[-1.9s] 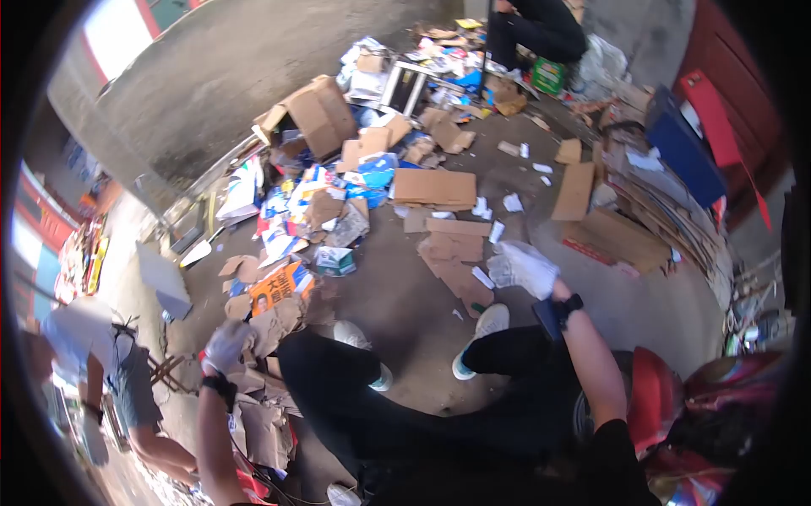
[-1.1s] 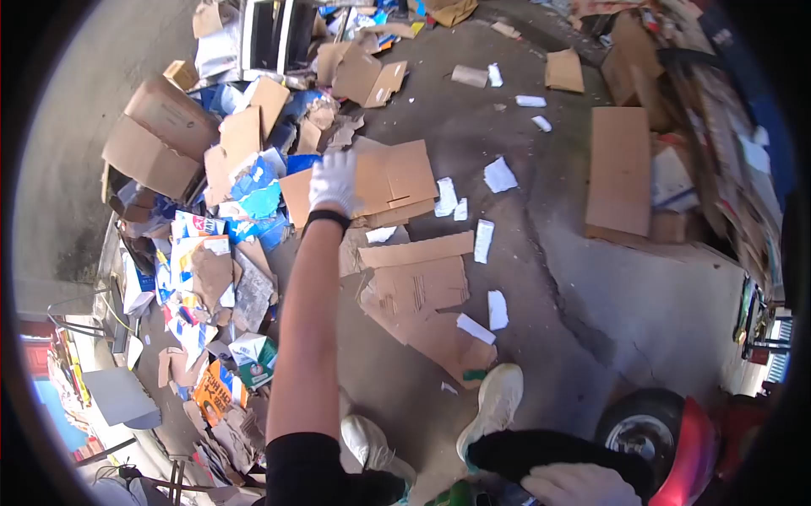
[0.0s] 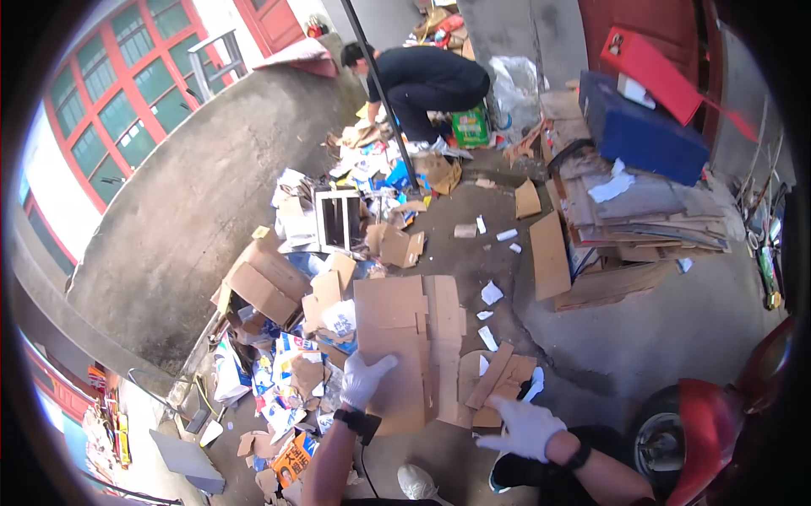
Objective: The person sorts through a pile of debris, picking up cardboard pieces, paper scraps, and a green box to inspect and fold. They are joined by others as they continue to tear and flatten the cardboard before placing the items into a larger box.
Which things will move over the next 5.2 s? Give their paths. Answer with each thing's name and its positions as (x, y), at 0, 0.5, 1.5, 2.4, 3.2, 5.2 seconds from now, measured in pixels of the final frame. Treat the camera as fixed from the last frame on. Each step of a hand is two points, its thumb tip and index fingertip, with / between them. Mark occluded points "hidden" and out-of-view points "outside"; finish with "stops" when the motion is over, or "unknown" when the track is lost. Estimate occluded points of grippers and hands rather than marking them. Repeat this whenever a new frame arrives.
flattened brown cardboard box with cutouts: (405, 352) outside outside outside outside outside
left hand: (394, 360)/(388, 351) (412, 505)/(407, 481) outside/(320, 500) outside outside/(328, 498) outside/(274, 482)
right hand: (485, 442)/(502, 407) (475, 489)/(479, 432) outside (450, 486)/(452, 434) outside/(412, 489) outside

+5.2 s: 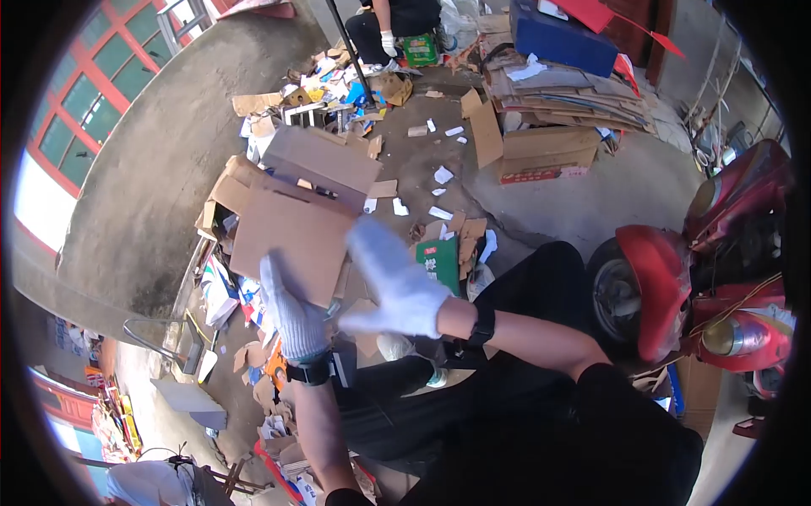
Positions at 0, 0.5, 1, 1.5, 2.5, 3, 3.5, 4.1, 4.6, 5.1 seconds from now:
flattened brown cardboard box with cutouts: (304, 215) (295, 183) (672, 336) (666, 421) (629, 408) (625, 434) hidden hidden hidden hidden
left hand: (266, 260)/(277, 243) (308, 262)/(300, 243) (527, 304)/(523, 291) (523, 314)/(517, 296) (518, 335)/(513, 320) (519, 324)/(515, 310) (413, 265)/(411, 261) (391, 235)/(389, 245) (423, 257)/(405, 252) (413, 249)/(413, 248)
right hand: (352, 328)/(342, 244) (408, 268)/(410, 209) (688, 384)/(700, 345) (672, 443)/(683, 420) (617, 437)/(628, 429) (614, 459)/(625, 452) (604, 429)/(601, 427) (589, 261)/(593, 261) (458, 244)/(477, 247) (440, 246)/(462, 249)

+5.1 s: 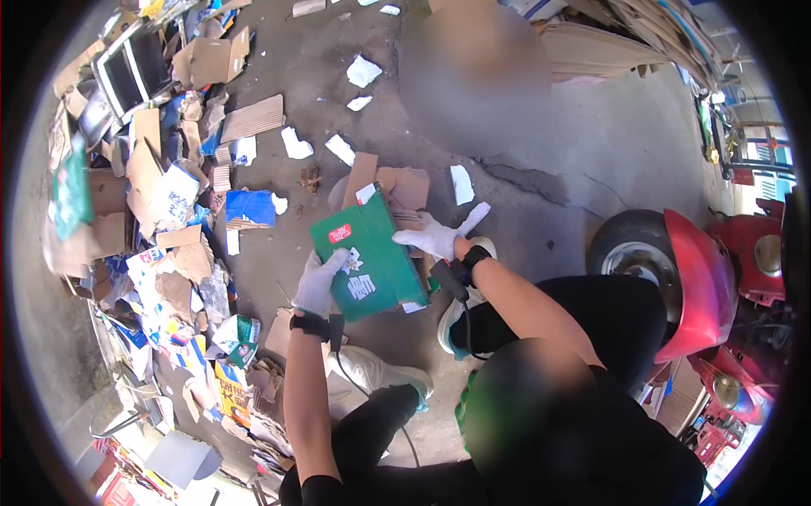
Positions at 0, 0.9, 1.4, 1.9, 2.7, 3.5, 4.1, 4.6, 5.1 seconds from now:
green carton piece with brown cardboard scraps: (367, 257) hidden (649, 456) (634, 436) (628, 424) (625, 403) (625, 414) (623, 403) (624, 404)

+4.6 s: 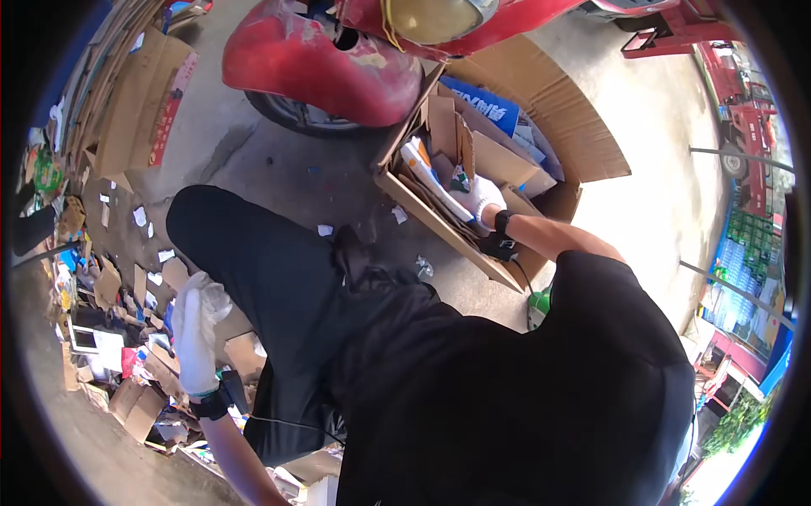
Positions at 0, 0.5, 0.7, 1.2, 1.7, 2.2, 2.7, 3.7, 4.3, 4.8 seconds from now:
green carton piece with brown cardboard scraps: (460, 181) (465, 180) (475, 191) (476, 180) stops
left hand: (189, 293)/(200, 275) (190, 271)/(200, 253) (191, 285)/(202, 265) (207, 298)/(216, 279) (193, 307)/(200, 288) (194, 322)/(201, 301) (183, 317)/(195, 295) (177, 330)/(188, 311) (177, 333)/(186, 317) (180, 331)/(185, 328)
right hand: (449, 195)/(462, 184) (464, 201)/(478, 176) (480, 226)/(483, 198) (486, 199)/(492, 183) (479, 119)/(479, 108) (462, 119)/(464, 93) (449, 118)/(459, 94) (445, 143)/(448, 125) (476, 174)/(462, 138) (441, 136)/(448, 128)

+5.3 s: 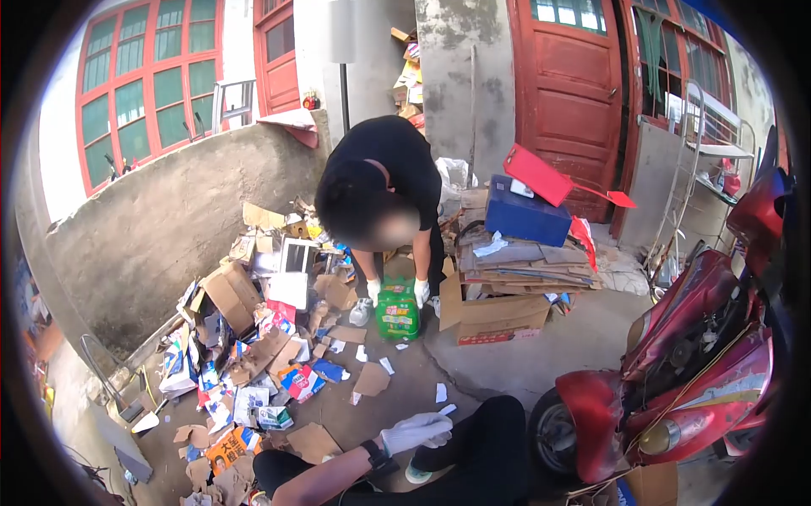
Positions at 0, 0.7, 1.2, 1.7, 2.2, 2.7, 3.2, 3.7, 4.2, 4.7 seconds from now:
torn orange printed cardboard: (233, 455) (233, 455) (233, 455) (233, 455) (233, 455) (233, 455) (233, 455) (231, 455) (206, 435) (181, 441)
left hand: (447, 424)/(450, 428) (454, 426)/(457, 429) (353, 405)/(348, 392) (243, 474)/(238, 478) outside outside (231, 463)/(225, 463) (263, 466)/(260, 466) (209, 452)/(207, 449) (185, 450)/(185, 445)
right hand: outside outside outside outside (456, 421)/(458, 410) (311, 383)/(309, 377) (264, 440)/(265, 432) (263, 455)/(262, 447) (268, 456)/(268, 447) (259, 480)/(238, 447)

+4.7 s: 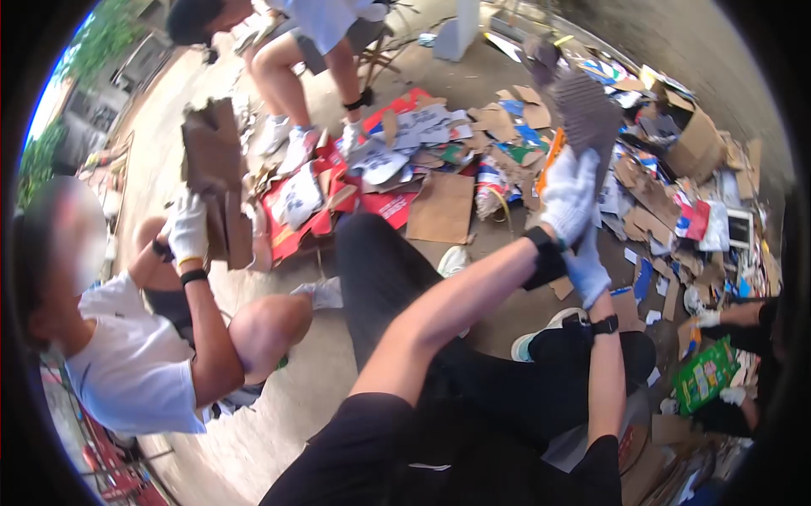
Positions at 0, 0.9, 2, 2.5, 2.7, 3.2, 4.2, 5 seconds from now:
torn orange printed cardboard: (577, 126) (619, 164) (603, 157) (585, 201) (576, 216) (578, 215) hidden (622, 156)
left hand: (593, 153)/(592, 146) (554, 184)/(550, 148) (577, 176)/(575, 162) (553, 214)/(557, 206) (563, 251)/(578, 239) (561, 229)/(563, 219) unknown
right hand: (551, 245)/(588, 210) (635, 239)/(631, 226) (592, 241)/(571, 234) (615, 242)/(581, 223) (576, 243)/(565, 229) (585, 251)/(584, 241) unknown

